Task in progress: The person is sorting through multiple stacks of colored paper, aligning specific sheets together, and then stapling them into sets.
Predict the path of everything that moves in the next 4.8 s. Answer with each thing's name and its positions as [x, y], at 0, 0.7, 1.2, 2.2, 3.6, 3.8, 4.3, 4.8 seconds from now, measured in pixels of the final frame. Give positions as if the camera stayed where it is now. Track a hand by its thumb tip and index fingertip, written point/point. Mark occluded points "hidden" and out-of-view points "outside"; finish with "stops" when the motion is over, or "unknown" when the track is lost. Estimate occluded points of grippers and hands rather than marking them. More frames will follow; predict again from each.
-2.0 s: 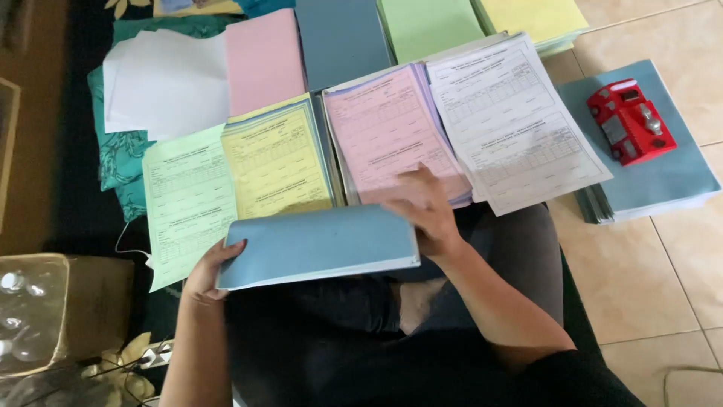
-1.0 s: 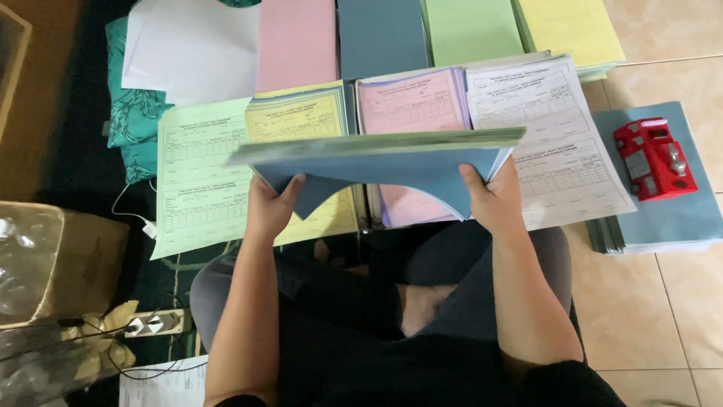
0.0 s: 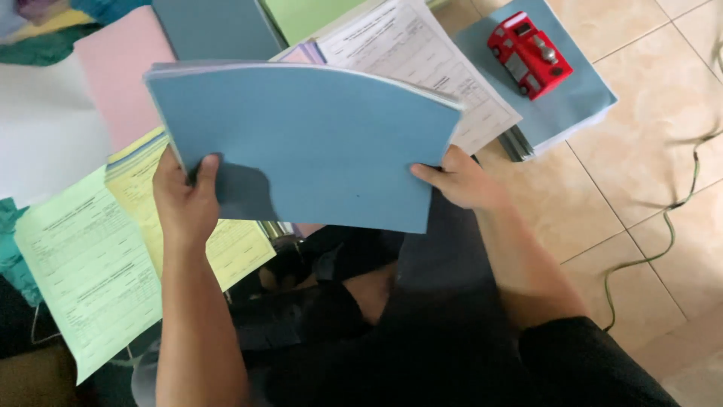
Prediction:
red toy truck: [529, 55] [529, 55] [513, 72] [502, 118] [516, 139] [516, 139] [514, 139] [509, 124]
thick stack of collated forms: [305, 145] outside [602, 3] [540, 26] [512, 19] [497, 30] stops
blue cover sheet with gathered forms: [305, 147] [624, 89] [595, 82] [550, 78] [529, 70] [527, 74] [529, 78] [549, 73]
left hand: [213, 160]/[203, 148] [535, 92]/[534, 70] [513, 100]/[515, 51] [515, 163]/[512, 126] [523, 176]/[505, 135] [523, 176]/[505, 135] [521, 176]/[501, 134] [523, 173]/[508, 128]
right hand: [426, 168]/[413, 157] [646, 148]/[646, 138] [604, 123]/[599, 119] [568, 109]/[574, 105] [527, 117]/[539, 112] [510, 120]/[535, 115] [514, 121]/[533, 118] [544, 114]/[546, 120]

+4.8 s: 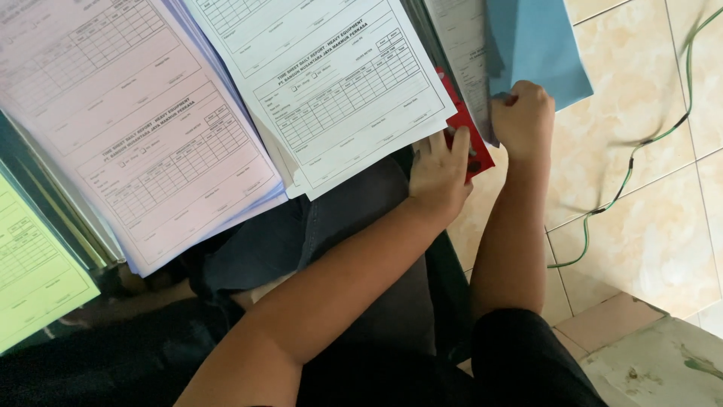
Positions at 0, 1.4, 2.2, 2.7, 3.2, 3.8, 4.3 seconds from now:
red toy truck: [467, 130] outside stops
blue cover sheet with gathered forms: [537, 47] outside [621, 174] [345, 35] [262, 76] [119, 124] [112, 166]
left hand: [466, 183]/[464, 127] [474, 278]/[463, 236] [379, 178]/[348, 154] [351, 190]/[349, 190] [189, 265]/[170, 252] [191, 238]/[187, 244] [172, 272]/[164, 284]
right hand: [511, 105]/[512, 113] [590, 219]/[578, 225] [587, 256]/[579, 230] [402, 191]/[386, 127] [365, 172]/[366, 130] [237, 199]/[214, 193] [255, 203]/[232, 189]

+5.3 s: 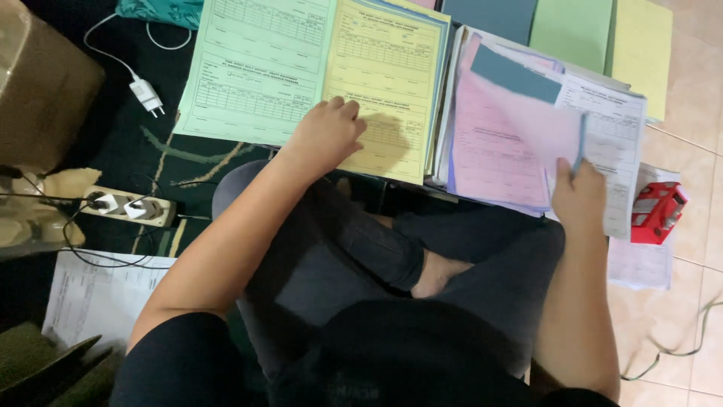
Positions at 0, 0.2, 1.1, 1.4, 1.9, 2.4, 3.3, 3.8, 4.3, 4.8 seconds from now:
blue cover sheet with gathered forms: [529, 113] [510, 42] [376, 78] [377, 79] [377, 80] [381, 79] [406, 58] [268, 31] [359, 38] [694, 157]
left hand: [354, 144]/[353, 129] [349, 177]/[339, 150] [340, 186]/[340, 162] [339, 178]/[340, 163] [340, 149]/[344, 153] [347, 140]/[344, 148] [261, 123]/[249, 94] [218, 132]/[215, 121] [363, 104]/[371, 76] [567, 237]/[568, 223]
right hand: [563, 164]/[569, 164] [530, 116]/[525, 93] [383, 151]/[377, 142] [381, 152]/[377, 142] [369, 160]/[373, 142] [363, 167]/[375, 146] [446, 95]/[448, 86] [260, 103]/[268, 107] [406, 69]/[401, 72] outside

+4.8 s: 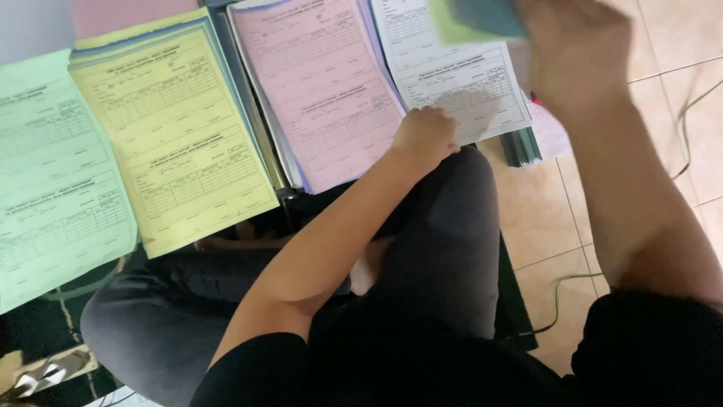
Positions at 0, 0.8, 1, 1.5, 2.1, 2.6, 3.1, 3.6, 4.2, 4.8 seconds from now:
blue cover sheet with gathered forms: [477, 18] [458, 45] [453, 51] [448, 55] [442, 26] [292, 63] [282, 69] [193, 28] [136, 122] [136, 125]
left hand: [448, 147]/[442, 133] [450, 153]/[440, 142] [443, 154]/[430, 143] [432, 146]/[428, 148] [360, 146]/[352, 140] [313, 183]/[299, 177] [303, 154]/[296, 160] [191, 231]/[165, 211] [194, 229]/[177, 224] [182, 229]/[177, 222]
right hand: [519, 29]/[509, 5] [490, 102]/[475, 101] [489, 110]/[473, 111] [476, 126]/[461, 114] [501, 76]/[502, 69] [338, 126]/[327, 124] [344, 155]/[349, 139] [261, 93]/[239, 70] [211, 191]/[187, 182] [203, 197]/[190, 184]

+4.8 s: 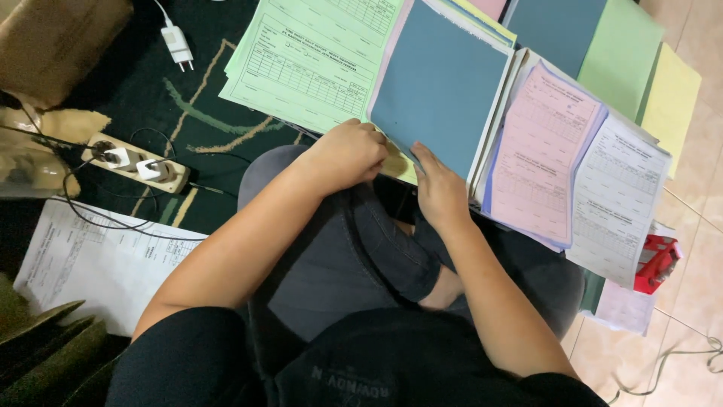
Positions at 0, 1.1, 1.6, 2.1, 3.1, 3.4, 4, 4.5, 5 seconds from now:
blue cover sheet with gathered forms: [441, 86] outside [370, 31] outside [598, 222] [615, 224] [622, 234] [615, 230] [607, 229]
left hand: [376, 167]/[375, 160] [270, 125]/[272, 95] [306, 67]/[310, 59] [607, 304]/[627, 296] [567, 266]/[567, 272] [562, 259]/[571, 248] [560, 258]/[559, 243] [567, 280]/[566, 271] [553, 285]/[559, 270]
right hand: [418, 165]/[413, 146] [385, 76]/[373, 52] [332, 99]/[339, 98] outside [571, 290]/[571, 270] [599, 279]/[595, 298] [598, 287]/[607, 315] [593, 289]/[588, 295] [587, 287]/[582, 298]

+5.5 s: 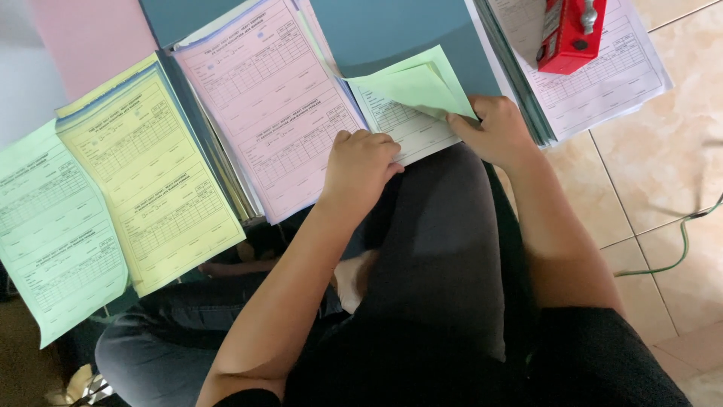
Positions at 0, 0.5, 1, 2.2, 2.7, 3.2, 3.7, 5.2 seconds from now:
blue cover sheet with gathered forms: [404, 43] [407, 52] [391, 26] [122, 127] [110, 203] outside [46, 250] [393, 67]
left hand: [396, 166]/[395, 152] [396, 153]/[389, 160] [309, 179]/[298, 172] [194, 265]/[168, 248] [126, 274]/[126, 286] [104, 301]/[96, 296] [52, 316]/[64, 316] [398, 178]/[386, 171]
right hand: [457, 114]/[469, 127] [447, 127]/[442, 120] [474, 76]/[476, 68] [174, 144]/[142, 126] [205, 238]/[210, 221] [46, 231]/[43, 222] [111, 289]/[120, 263] [445, 146]/[424, 131]

